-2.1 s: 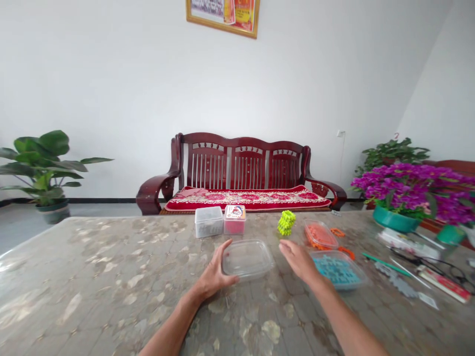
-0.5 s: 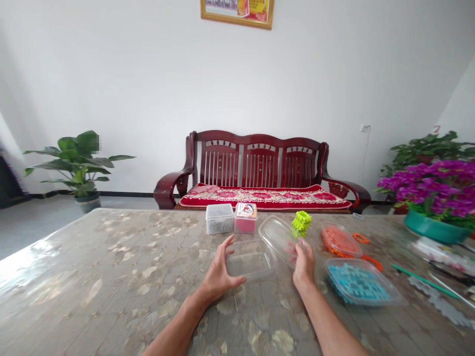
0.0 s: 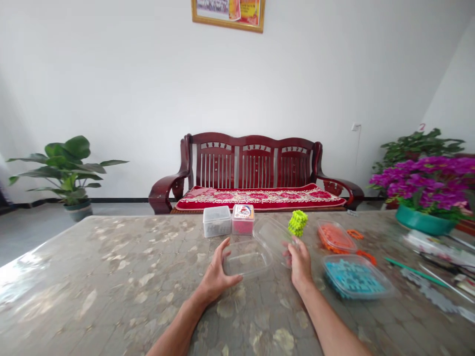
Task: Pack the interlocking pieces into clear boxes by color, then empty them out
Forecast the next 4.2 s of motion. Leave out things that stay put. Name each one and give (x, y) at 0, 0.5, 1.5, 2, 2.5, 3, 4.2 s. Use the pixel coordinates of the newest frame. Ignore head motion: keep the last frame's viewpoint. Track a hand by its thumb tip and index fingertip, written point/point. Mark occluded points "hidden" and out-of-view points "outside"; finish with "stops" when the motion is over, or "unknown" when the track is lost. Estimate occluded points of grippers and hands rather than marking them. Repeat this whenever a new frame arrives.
clear plastic lid: (275, 240) (335, 235) (357, 256) stops
bunch of lime green interlocking pieces: (298, 217) (298, 217) (298, 217) (297, 217) (285, 213) hidden (251, 263)
right hand: (289, 243)/(293, 235) (351, 240)/(367, 230) (298, 212)/(307, 205) (296, 222)/(298, 214) (282, 221)/(282, 213) unknown

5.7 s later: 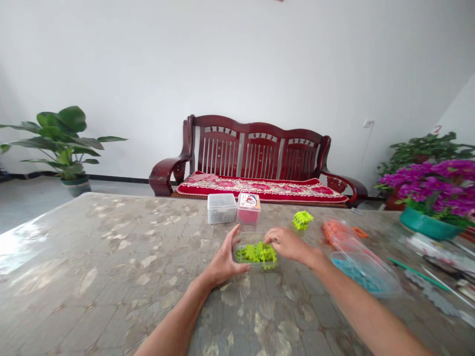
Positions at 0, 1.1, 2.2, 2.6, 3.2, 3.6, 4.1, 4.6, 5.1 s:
bunch of lime green interlocking pieces: (257, 253) (245, 257) (245, 257) (245, 257) (245, 257) (245, 257) (245, 257) (245, 257) hidden
bunch of lime green interlocking pieces: (302, 219) (297, 220) (286, 228) (277, 219) (243, 245) (253, 246) (256, 249) (259, 252) (245, 252)
right hand: (277, 241)/(265, 244) (294, 226)/(294, 213) (288, 237)/(286, 221) (278, 229)/(273, 210) (250, 259)/(237, 236) (260, 262)/(249, 237) (265, 261)/(255, 241) (273, 257)/(261, 236) (251, 262)/(241, 230)

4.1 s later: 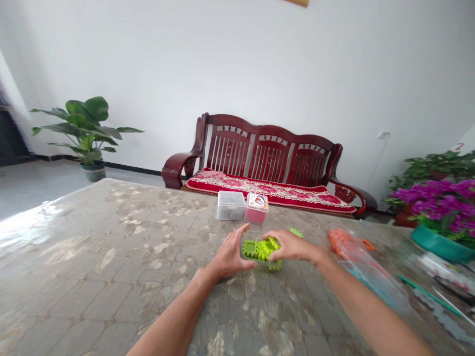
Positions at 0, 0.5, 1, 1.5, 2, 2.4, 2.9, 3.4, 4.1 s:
bunch of lime green interlocking pieces: (267, 247) (269, 250) (258, 248) (260, 251) (263, 254) (263, 254) (263, 254) (263, 254) hidden
bunch of lime green interlocking pieces: (296, 232) (296, 232) (296, 232) (296, 232) (292, 234) (293, 233) (259, 238) (264, 244) (272, 247)
right hand: (271, 260)/(262, 241) (279, 258)/(268, 237) (257, 260)/(250, 229) (261, 244)/(257, 239) (288, 243)/(289, 226) (293, 240)/(292, 233) (259, 250)/(253, 227) (268, 257)/(259, 233) (280, 252)/(270, 231)

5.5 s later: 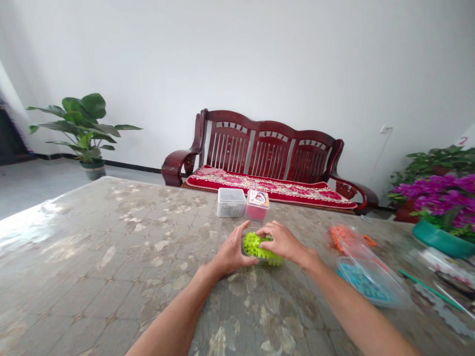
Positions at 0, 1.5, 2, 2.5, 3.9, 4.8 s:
clear plastic lid: (370, 263) hidden hidden (349, 246) (268, 239) (271, 244)
left hand: (256, 262)/(250, 222) (255, 259)/(256, 234) (255, 259)/(251, 224) (256, 260)/(249, 223) (253, 249)/(251, 223) (250, 242)/(253, 225)

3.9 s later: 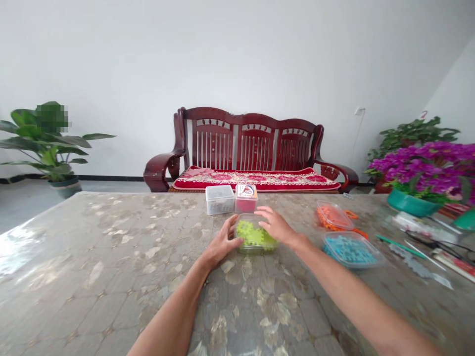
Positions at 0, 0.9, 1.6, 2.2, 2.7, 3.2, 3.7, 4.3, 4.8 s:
left hand: (244, 240)/(241, 216) (241, 234)/(243, 217) (250, 235)/(252, 223) (251, 237)/(255, 225) (250, 236)/(254, 224) (249, 233)/(253, 221) (240, 220)/(241, 228) (239, 220)/(242, 225) (235, 213)/(242, 215)
right hand: (259, 222)/(252, 214) (263, 219)/(256, 218) (262, 219)/(255, 221) (262, 218)/(258, 224) (255, 214)/(258, 224) (254, 215)/(258, 227) (252, 220)/(257, 229) (261, 216)/(257, 217) (267, 250)/(266, 220)

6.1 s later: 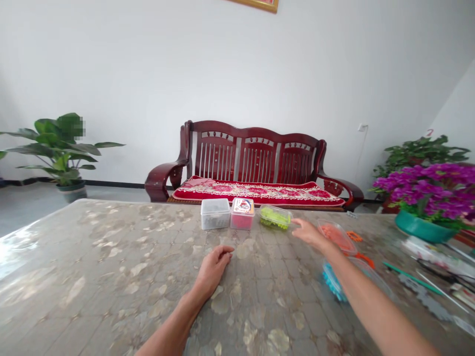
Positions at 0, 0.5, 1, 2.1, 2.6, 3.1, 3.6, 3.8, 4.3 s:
clear box of blue pieces: (343, 281) (345, 279) (326, 275) (307, 243) (306, 238) (282, 233) stops
clear box of orange pieces: (337, 238) (337, 238) (337, 238) (337, 238) (337, 238) (337, 238) (335, 240) (335, 240) (313, 257)
right hand: (295, 238)/(290, 224) (359, 313)/(321, 256) (308, 250)/(312, 231) (299, 245)/(301, 233) (298, 248)/(302, 233) (276, 247)/(277, 231) (325, 244)/(321, 232) (334, 244)/(324, 236) (307, 239)/(304, 233)

